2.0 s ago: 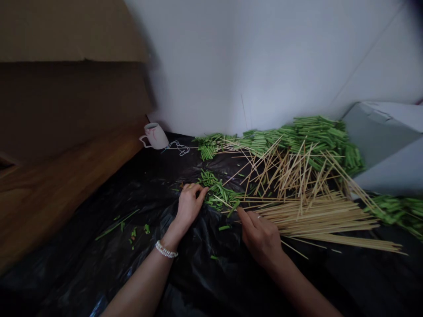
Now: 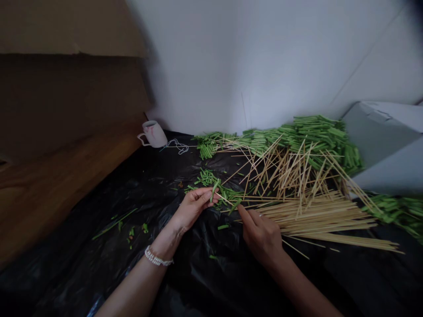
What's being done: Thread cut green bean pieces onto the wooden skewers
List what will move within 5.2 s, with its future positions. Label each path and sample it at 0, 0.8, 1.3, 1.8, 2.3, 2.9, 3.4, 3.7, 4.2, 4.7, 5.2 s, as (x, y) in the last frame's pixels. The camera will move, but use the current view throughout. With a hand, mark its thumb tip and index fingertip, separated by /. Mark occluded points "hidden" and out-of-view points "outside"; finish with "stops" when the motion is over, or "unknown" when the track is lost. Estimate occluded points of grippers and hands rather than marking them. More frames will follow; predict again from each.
cut green bean piece: (214, 191) (214, 194) (217, 192) (219, 196) (228, 214) (232, 206) hidden hidden hidden hidden hidden
left hand: (214, 193)/(218, 190) (216, 195)/(218, 192) (216, 196)/(216, 195) (220, 200)/(218, 199) (228, 210)/(226, 210) (195, 184)/(199, 182) (201, 177)/(209, 172) (196, 170)/(198, 171) (209, 173)/(209, 171) (209, 182)/(212, 177) (210, 176)/(220, 173)

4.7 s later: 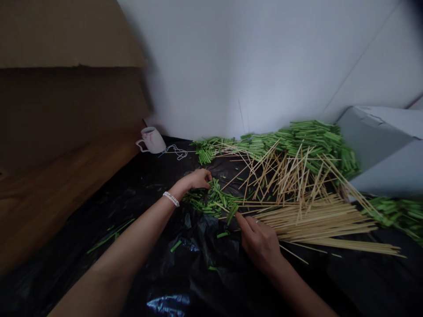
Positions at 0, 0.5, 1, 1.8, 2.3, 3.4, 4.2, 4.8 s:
wooden skewer with green beans: (235, 214) (235, 214) (234, 214) (235, 214) (235, 214) (240, 212) (244, 208) (238, 213)
left hand: (209, 188)/(211, 183) (210, 181)/(219, 178) (211, 182)/(226, 181) (215, 182)/(217, 184) (214, 186)/(217, 183) (203, 189)/(203, 192) (222, 206)/(223, 204) (214, 199)/(214, 198)
right hand: (245, 225)/(236, 214) (246, 225)/(235, 214) (246, 225)/(235, 215) (246, 225)/(234, 215) (246, 225)/(235, 215) (249, 222)/(240, 212) (252, 219)/(244, 207) (248, 223)/(238, 213)

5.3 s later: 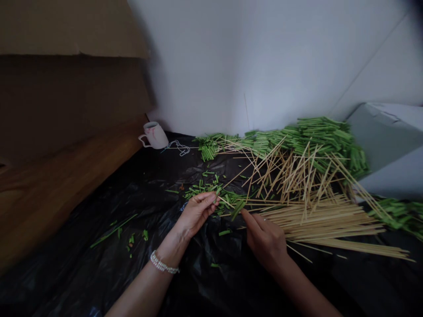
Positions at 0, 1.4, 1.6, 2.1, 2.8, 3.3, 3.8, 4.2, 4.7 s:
cut green bean piece: (217, 195) (224, 202) (229, 206) (238, 205) hidden hidden hidden hidden hidden
cut green bean piece: hidden hidden hidden hidden (207, 188) (216, 195) (217, 196) (217, 196) (220, 200)
left hand: (217, 196)/(218, 196) (224, 202)/(224, 201) (230, 207)/(228, 207) (206, 190)/(207, 188) (210, 189)/(208, 187) (218, 196)/(219, 193) (218, 196)/(220, 195) (220, 197)/(219, 194) (219, 202)/(219, 199)

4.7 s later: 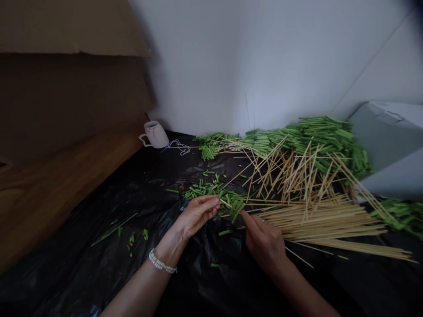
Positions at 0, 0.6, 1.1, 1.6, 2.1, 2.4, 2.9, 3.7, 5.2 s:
wooden skewer with green beans: (239, 212) (238, 214) (238, 212) (257, 200) (246, 207) (254, 200) (251, 206) (250, 201) (242, 208)
cut green bean piece: (220, 200) (222, 202) (231, 207) (250, 195) hidden hidden hidden hidden hidden
left hand: (219, 201)/(219, 199) (222, 203)/(220, 200) (232, 209)/(230, 204) (231, 215)/(237, 203) (219, 202)/(226, 195) (221, 205)/(231, 197) (200, 182)/(204, 180) (228, 187)/(229, 189) (219, 196)/(217, 190)
right hand: (250, 223)/(240, 213) (249, 223)/(238, 214) (249, 223)/(238, 213) (266, 214)/(259, 202) (258, 218)/(248, 208) (264, 212)/(256, 201) (261, 215)/(253, 209) (262, 212)/(253, 201) (255, 219)/(244, 208)

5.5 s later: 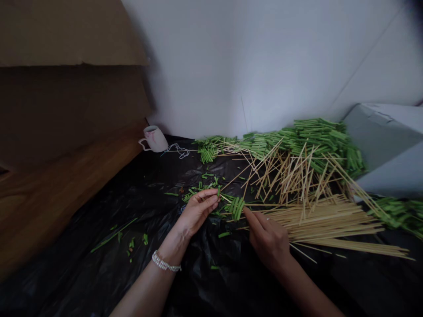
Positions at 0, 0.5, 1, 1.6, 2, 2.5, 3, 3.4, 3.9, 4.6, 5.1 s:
cut green bean piece: (219, 191) (220, 195) (223, 202) hidden hidden hidden hidden hidden hidden hidden hidden
left hand: (218, 198)/(217, 191) (220, 199)/(218, 195) (224, 205)/(222, 202) (220, 196)/(219, 193) (213, 200)/(218, 191) (209, 200)/(213, 198) (220, 197)/(222, 193) (223, 200)/(223, 198) (220, 198)/(222, 194) (219, 197)/(218, 195) (222, 199)/(222, 197)

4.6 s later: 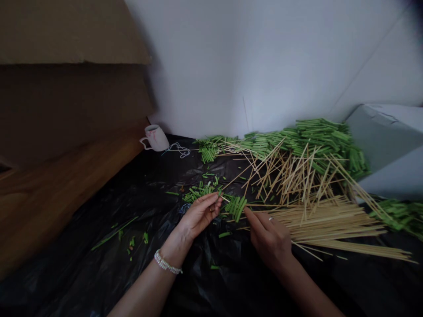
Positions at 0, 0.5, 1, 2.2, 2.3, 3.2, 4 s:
cut green bean piece: (220, 194) (221, 196) (221, 198) (228, 205) (229, 205) hidden hidden
left hand: (219, 196)/(219, 194) (223, 199)/(223, 196) (223, 198)/(222, 198) (230, 204)/(229, 205) (230, 204)/(228, 205) (209, 201)/(206, 201) (222, 200)/(221, 194)

